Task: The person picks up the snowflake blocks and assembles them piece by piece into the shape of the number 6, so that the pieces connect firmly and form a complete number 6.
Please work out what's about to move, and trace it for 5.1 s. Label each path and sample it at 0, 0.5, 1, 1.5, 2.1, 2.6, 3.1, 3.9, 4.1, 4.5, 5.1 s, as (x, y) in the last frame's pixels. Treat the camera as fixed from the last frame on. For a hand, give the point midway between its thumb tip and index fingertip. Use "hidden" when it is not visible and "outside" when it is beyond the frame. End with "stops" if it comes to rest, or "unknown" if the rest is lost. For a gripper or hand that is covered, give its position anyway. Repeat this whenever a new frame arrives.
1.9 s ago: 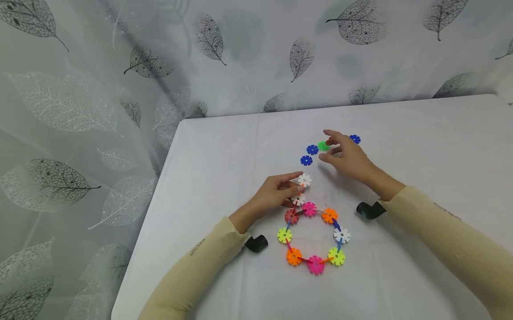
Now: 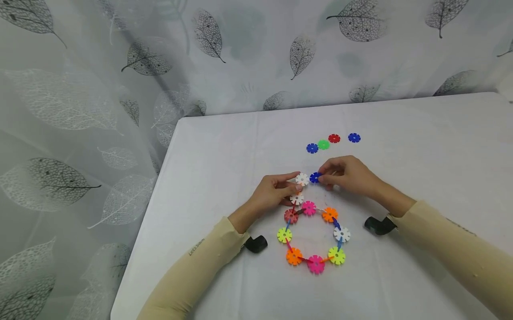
blue snowflake block: (315, 178) (311, 176) (307, 176) stops
green snowflake block: (323, 144) (323, 144) (323, 144) (323, 144) (323, 144) (323, 144) (323, 144) (323, 147) (322, 154) (318, 169) (317, 171)
right hand: (322, 179) (318, 176) (314, 175) (316, 173) (329, 132) (331, 118) (328, 122) (328, 147) (328, 153) (322, 164) (321, 168)

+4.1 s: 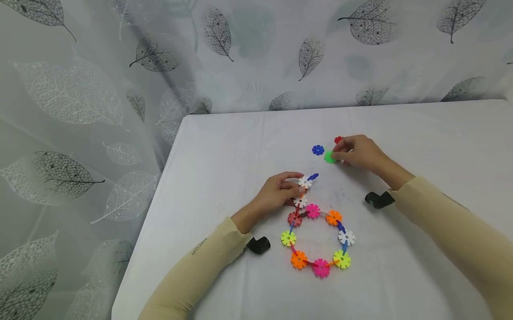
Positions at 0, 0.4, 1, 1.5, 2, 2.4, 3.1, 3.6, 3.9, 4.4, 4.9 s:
green snowflake block: (330, 156) (326, 171) (325, 173) (323, 173) (322, 172) (324, 173) (321, 173) (321, 176) stops
right hand: (336, 155) (329, 166) (328, 170) (327, 170) (327, 169) (328, 169) (325, 170) (326, 173) (325, 174) (323, 174) (330, 159)

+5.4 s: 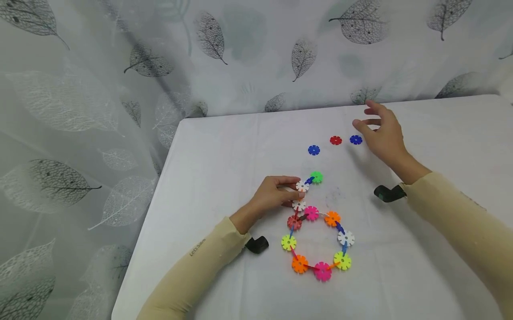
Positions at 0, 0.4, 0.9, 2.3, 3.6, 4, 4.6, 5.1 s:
blue snowflake block: (356, 140) (356, 140) (355, 139) (356, 144) (327, 177) (325, 177) (323, 178) (321, 177)
left hand: (305, 189) (304, 189) (304, 189) (305, 187) (311, 175) stops
right hand: (364, 109) (363, 124) (362, 138) (361, 142) (335, 179) (333, 179) stops

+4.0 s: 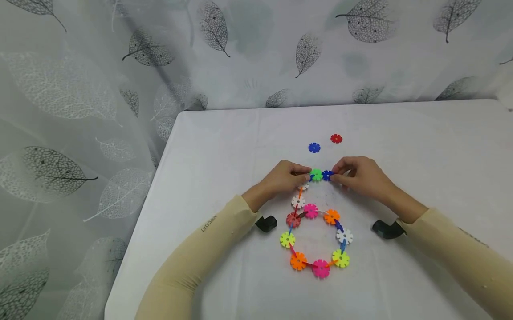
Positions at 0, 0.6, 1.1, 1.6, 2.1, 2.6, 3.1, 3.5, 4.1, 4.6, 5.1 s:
red snowflake block: (336, 139) (336, 139) (336, 139) (336, 139) (336, 139) (336, 139) (336, 139) (335, 138) (337, 146) (341, 173) (338, 179)
right hand: (335, 178) (333, 178) (332, 179) (330, 180) (337, 154) (356, 105) (347, 128) (340, 138) (344, 144) (343, 168) (341, 175)

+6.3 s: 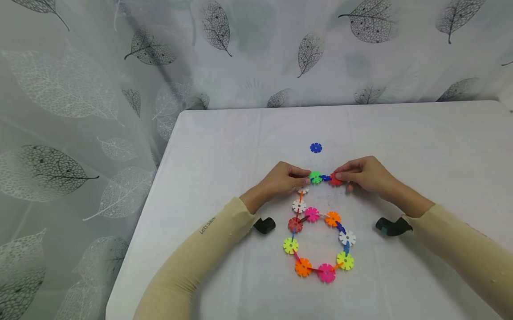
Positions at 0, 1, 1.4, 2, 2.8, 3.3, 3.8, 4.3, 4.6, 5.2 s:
right hand: (338, 176) (340, 172) (342, 176) (341, 180) (338, 179) (340, 173) (344, 127) (336, 130) (328, 142) (321, 149)

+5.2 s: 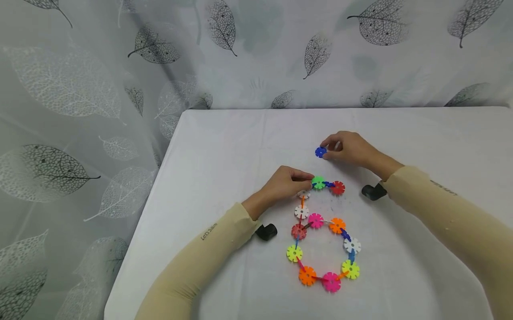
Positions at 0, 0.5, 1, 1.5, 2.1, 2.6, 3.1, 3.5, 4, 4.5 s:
blue snowflake block: (321, 152) (335, 162) (346, 177) (352, 189) stops
left hand: (316, 182) (316, 182) (316, 182) (316, 182) (317, 182) (317, 182) (317, 183) (317, 183) (314, 169) (285, 117)
right hand: (326, 152) (339, 162) (351, 179) (358, 191) (355, 193) (352, 192) (353, 192) (355, 194) (371, 192) (376, 163)

